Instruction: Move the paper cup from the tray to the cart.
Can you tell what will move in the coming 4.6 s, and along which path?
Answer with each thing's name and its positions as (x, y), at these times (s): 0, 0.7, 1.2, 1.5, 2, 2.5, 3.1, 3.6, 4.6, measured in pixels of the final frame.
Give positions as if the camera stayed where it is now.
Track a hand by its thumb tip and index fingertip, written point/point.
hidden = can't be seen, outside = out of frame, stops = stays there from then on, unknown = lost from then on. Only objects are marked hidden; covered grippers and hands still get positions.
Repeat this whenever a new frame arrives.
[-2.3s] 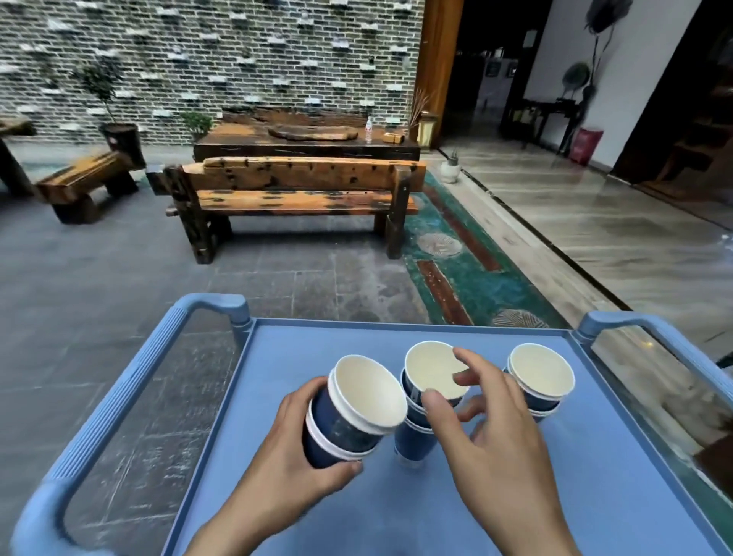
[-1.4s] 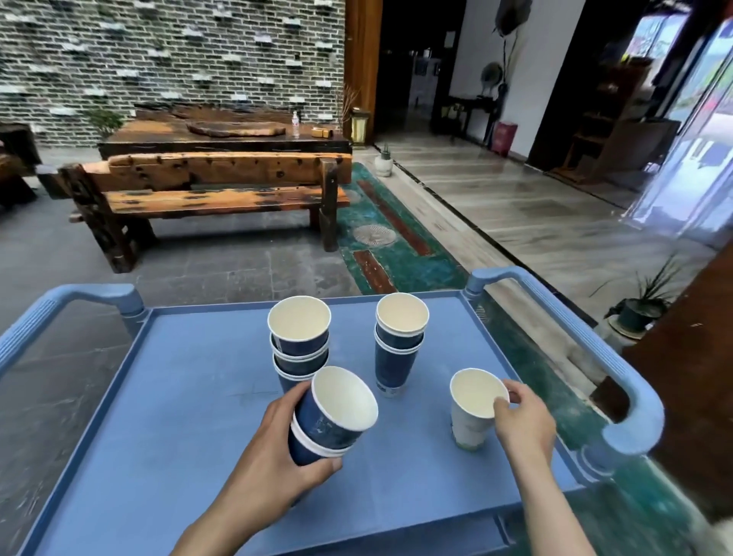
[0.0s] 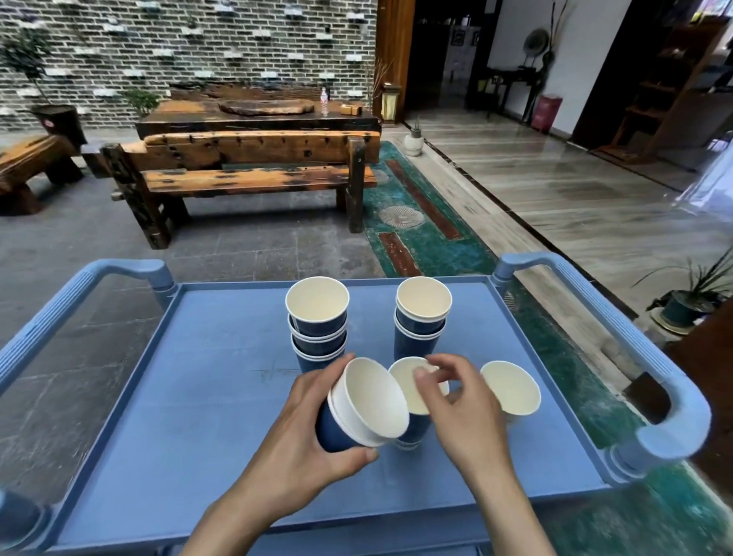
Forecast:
white paper cup with blue base: hidden (659, 344) (516, 375) (490, 373) (490, 373) (490, 373) (490, 373) (490, 373) hidden
blue paper cup: (341, 422) (419, 331) (421, 399) (424, 398) (424, 398) (424, 398) hidden hidden hidden
blue paper cup: (317, 307) (317, 307) (317, 307) (317, 307) (328, 303) (408, 299) (418, 392) (423, 404) (423, 404)
white paper cup: hidden hidden hidden hidden hidden (318, 329) (277, 342) (402, 345) (528, 384)
blue paper cup: (318, 343) (318, 343) (318, 343) (318, 343) (322, 339) (317, 362) (285, 377) (377, 361) (346, 337)
blue paper cup: (315, 363) (315, 363) (315, 363) (315, 363) (317, 385) (303, 391) (283, 426) (319, 380) (323, 413)
left hand: (372, 458)/(353, 357) (427, 361)/(391, 284) (436, 432)/(406, 365) (403, 423)/(372, 371) (346, 346)/(312, 296) (340, 380)/(317, 310) (312, 389)/(278, 334) (406, 403)/(385, 316) (361, 371)/(336, 321)
right hand: (418, 372)/(423, 359) (633, 346)/(627, 323) (536, 381)/(531, 372) (538, 371)/(543, 360) (493, 312)/(493, 297) (483, 306)/(476, 269) (451, 369)/(447, 358) (415, 352)/(419, 335) (543, 363)/(549, 352)

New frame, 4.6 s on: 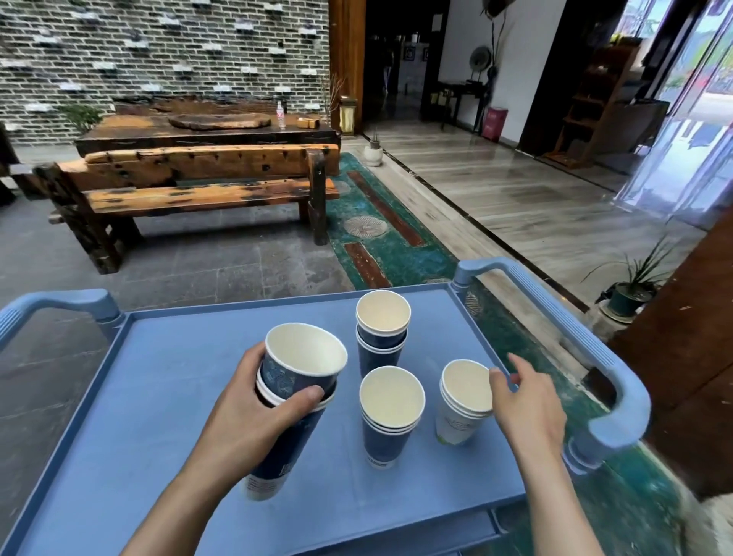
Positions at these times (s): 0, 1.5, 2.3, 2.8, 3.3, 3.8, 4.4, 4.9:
blue paper cup: (301, 362) (389, 430) (389, 430) hidden hidden hidden hidden hidden
white paper cup with dark drawing: hidden (360, 376) (524, 337) (476, 390) (475, 383) (475, 383) (475, 383) hidden
blue paper cup: (284, 441) (327, 394) (363, 320) (395, 400) (391, 411) stops
white paper cup with green base: (383, 311) (383, 311) (383, 311) (383, 311) (384, 310) (378, 286) (463, 303) (466, 396)
blue paper cup: (381, 338) (381, 338) (381, 338) (381, 338) (382, 338) (350, 296) (264, 329) (292, 341)
blue paper cup: (378, 359) (378, 359) (378, 359) (378, 359) (382, 353) (328, 315) (244, 395) (272, 423)
left hand: (317, 396)/(292, 345) (367, 435)/(344, 339) (368, 343)/(334, 271) (401, 420)/(373, 357) (393, 357)/(366, 306) (350, 340)/(347, 269) (276, 379)/(242, 320) (305, 401)/(269, 324)
right hand: (499, 368)/(505, 356) (369, 371)/(375, 349) (579, 333)/(575, 315) (508, 372)/(501, 360) (520, 353)/(532, 338) (384, 294)/(388, 285) (513, 299)/(510, 274) (498, 371)/(496, 358)

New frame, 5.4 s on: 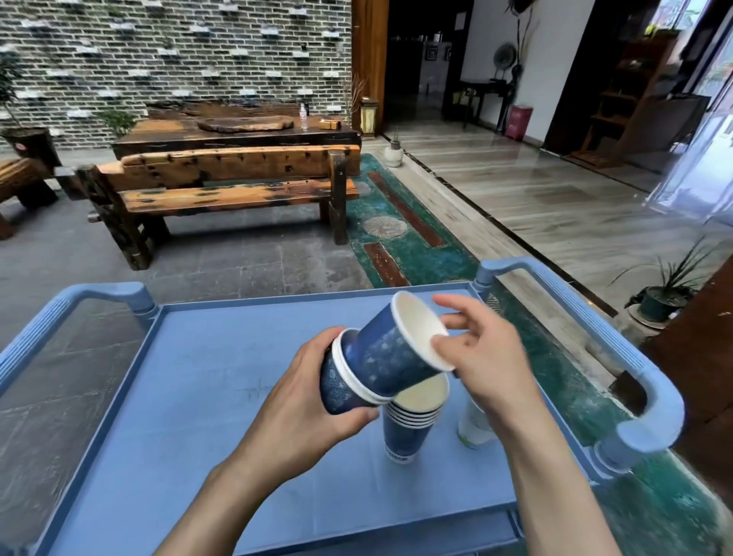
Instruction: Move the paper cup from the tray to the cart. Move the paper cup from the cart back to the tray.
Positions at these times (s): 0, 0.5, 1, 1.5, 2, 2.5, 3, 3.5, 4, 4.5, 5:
blue paper cup: (395, 346) (427, 360) (414, 409) (414, 409) hidden hidden hidden hidden hidden hidden hidden
white paper cup with blue base: hidden (283, 347) (381, 343) (566, 320) (496, 383) (488, 396) stops
blue paper cup: (341, 384) (261, 393) (344, 377) (393, 314) (416, 360) (406, 400) stops
left hand: (376, 414)/(354, 333) (296, 391)/(260, 322) (385, 407)/(350, 292) (401, 326)/(365, 256) (436, 383)/(400, 311) (419, 403)/(385, 338) (297, 288)/(274, 236) (230, 357)/(237, 277) unknown
right hand: (435, 341)/(427, 300) (460, 348)/(443, 323) (409, 338)/(405, 302) (636, 327)/(629, 295) (536, 365)/(527, 348) (535, 349)/(537, 341) (451, 327)/(514, 282) (312, 518)/(478, 450) unknown

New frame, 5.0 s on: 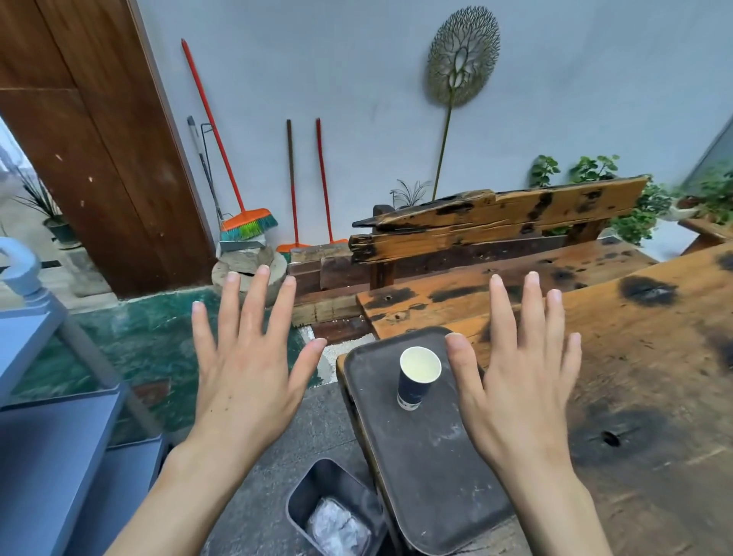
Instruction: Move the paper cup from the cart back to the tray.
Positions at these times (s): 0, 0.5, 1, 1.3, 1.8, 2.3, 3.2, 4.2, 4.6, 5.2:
white paper cup with blue base: outside outside outside outside outside outside outside (370, 289) (555, 332) (520, 346)
blue paper cup: outside outside outside outside outside outside outside (197, 291) (370, 298) (424, 319)
left hand: (319, 337)/(286, 282) (291, 336)/(260, 282) (268, 331)/(237, 279) (190, 335)/(156, 292) outside outside outside (216, 321)/(159, 255) (393, 331)/(346, 260) (442, 350)/(418, 295)
right hand: (461, 333)/(500, 278) (428, 328)/(466, 273) (397, 321)/(437, 265) (312, 310)/(353, 251) outside/(5, 249) outside outside (315, 296)/(394, 247) (520, 332)/(612, 297) (499, 345)/(553, 322)

